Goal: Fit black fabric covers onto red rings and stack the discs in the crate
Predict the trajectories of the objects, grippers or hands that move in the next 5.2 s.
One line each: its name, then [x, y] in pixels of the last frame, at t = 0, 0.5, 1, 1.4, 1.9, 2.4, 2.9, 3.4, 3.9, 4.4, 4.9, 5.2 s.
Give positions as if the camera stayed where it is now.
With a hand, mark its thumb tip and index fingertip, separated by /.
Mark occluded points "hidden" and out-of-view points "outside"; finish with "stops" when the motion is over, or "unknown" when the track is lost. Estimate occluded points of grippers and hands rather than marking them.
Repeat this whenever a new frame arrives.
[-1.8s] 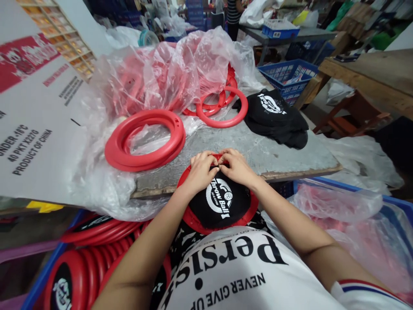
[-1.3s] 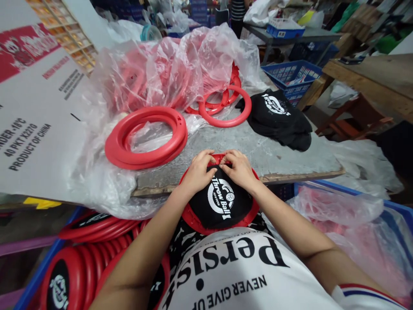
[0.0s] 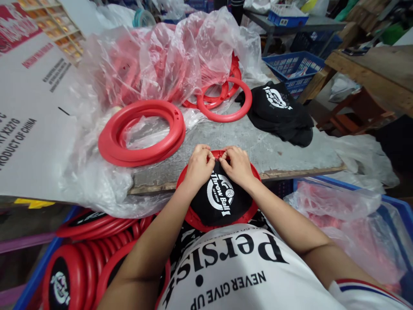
left hand: [210, 157]/[213, 160] [202, 170]/[206, 165] [204, 165]/[205, 166] [202, 164]/[203, 165] [200, 163]/[201, 165] [201, 171]/[201, 164] [197, 174]/[197, 171] [196, 169]/[197, 170] [194, 168]/[196, 170] [197, 174]/[197, 165] [206, 162]/[210, 160] [208, 160]/[211, 160]
right hand: [221, 158]/[223, 161] [215, 162]/[212, 159] [213, 161]/[212, 163] [212, 160]/[212, 163] [211, 158]/[212, 162] [213, 158]/[213, 161] [203, 166]/[202, 167] [204, 163]/[204, 166] [203, 161]/[203, 165] [218, 157]/[215, 153] [228, 160]/[224, 156] [218, 158]/[214, 156]

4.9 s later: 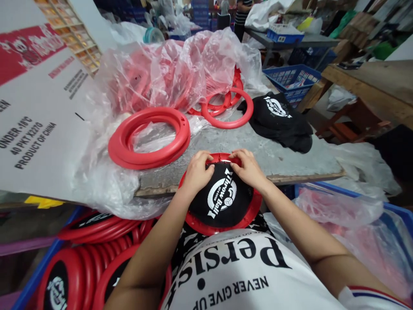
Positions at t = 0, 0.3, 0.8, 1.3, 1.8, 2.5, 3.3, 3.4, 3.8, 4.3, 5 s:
red ring with black fabric cover: [221, 195] [220, 195] [220, 195] [219, 195] [219, 195] [230, 194] stops
left hand: [211, 165]/[214, 163] [212, 164]/[215, 164] [212, 163]/[214, 164] [211, 162]/[213, 163] [210, 161]/[213, 163] [216, 171]/[218, 164] [217, 175]/[219, 171] [218, 176]/[218, 172] [220, 171]/[220, 171] [222, 167]/[222, 168] [219, 162]/[220, 165]
right hand: [231, 164]/[228, 160] [221, 162]/[218, 160] [220, 163]/[220, 164] [220, 161]/[221, 163] [220, 161]/[221, 163] [246, 166]/[249, 163] [228, 165]/[229, 165] [228, 164]/[228, 165] [228, 164]/[228, 164] stops

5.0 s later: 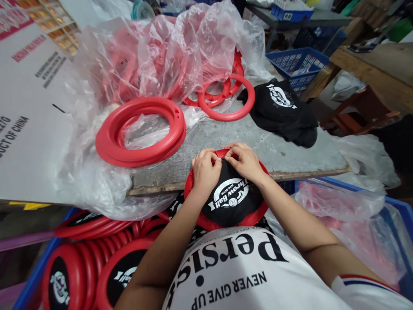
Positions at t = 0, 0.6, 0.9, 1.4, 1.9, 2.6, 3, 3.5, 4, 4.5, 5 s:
left hand: [217, 159]/[218, 162] [216, 159]/[218, 162] [221, 167]/[219, 166] [211, 164]/[212, 167] [209, 163]/[212, 165] [208, 161]/[211, 164] [209, 169]/[210, 163] [220, 165]/[222, 159] [221, 159]/[223, 160] [220, 157]/[222, 159] [219, 160]/[221, 157]
right hand: [226, 157]/[227, 159] [226, 155]/[227, 159] [227, 156]/[226, 159] [224, 157]/[221, 156] [218, 159]/[219, 162] [218, 159]/[219, 161] [230, 158]/[229, 152] [242, 163]/[244, 157] [229, 158]/[230, 159] [229, 157]/[231, 157] [231, 157]/[233, 157]

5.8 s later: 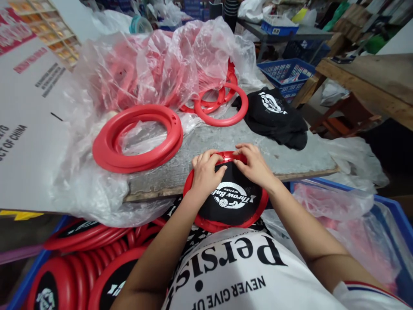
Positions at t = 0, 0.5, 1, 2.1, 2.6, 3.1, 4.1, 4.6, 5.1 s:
left hand: [223, 167]/[223, 162] [225, 161]/[226, 163] [224, 160]/[226, 162] [220, 160]/[222, 163] [219, 168]/[221, 161] [216, 164]/[219, 165] [215, 162]/[216, 165] [214, 159]/[218, 159] [214, 167]/[214, 166]
right hand: [236, 162]/[234, 158] [235, 161]/[234, 162] [235, 160]/[236, 162] [234, 158]/[234, 161] [230, 161]/[226, 160] [225, 163]/[225, 164] [227, 161]/[228, 164] [225, 160]/[226, 159] [239, 157]/[243, 157]

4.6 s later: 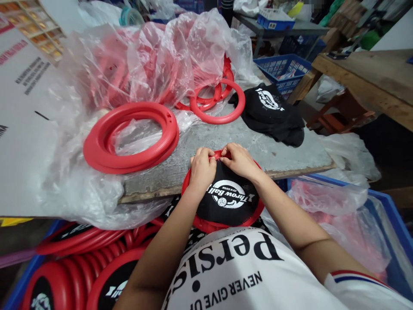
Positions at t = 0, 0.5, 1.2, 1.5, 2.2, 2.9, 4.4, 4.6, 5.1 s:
left hand: [211, 157]/[215, 157] [212, 165]/[212, 164] [218, 169]/[216, 169] [218, 172]/[216, 169] [219, 167]/[218, 168] [215, 161]/[217, 164] [207, 165]/[210, 168] [206, 164]/[209, 166] [206, 162]/[209, 164]
right hand: [222, 158]/[223, 157] [237, 154]/[241, 154] [242, 162]/[246, 163] [242, 163]/[246, 163] [236, 160]/[235, 157] [225, 159]/[224, 161] [216, 164]/[215, 165] [215, 161]/[216, 165] [216, 160]/[216, 163]

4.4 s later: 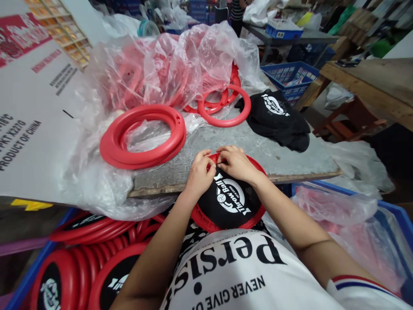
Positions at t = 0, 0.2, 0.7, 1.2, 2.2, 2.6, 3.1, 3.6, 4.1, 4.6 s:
left hand: [212, 165]/[215, 167] [211, 164]/[214, 166] [210, 162]/[214, 164] [211, 162]/[214, 164] [210, 174]/[211, 172] [210, 170]/[210, 172] [207, 168]/[209, 170] [213, 167]/[213, 165] [220, 175]/[223, 166] [223, 177]/[225, 170]
right hand: [221, 164]/[220, 165] [219, 162]/[220, 165] [220, 160]/[220, 163] [220, 159]/[220, 162] [216, 165]/[218, 167] [215, 164]/[217, 166] [214, 161]/[217, 165] [223, 161]/[220, 157] [240, 167]/[242, 162] [240, 167]/[241, 162]

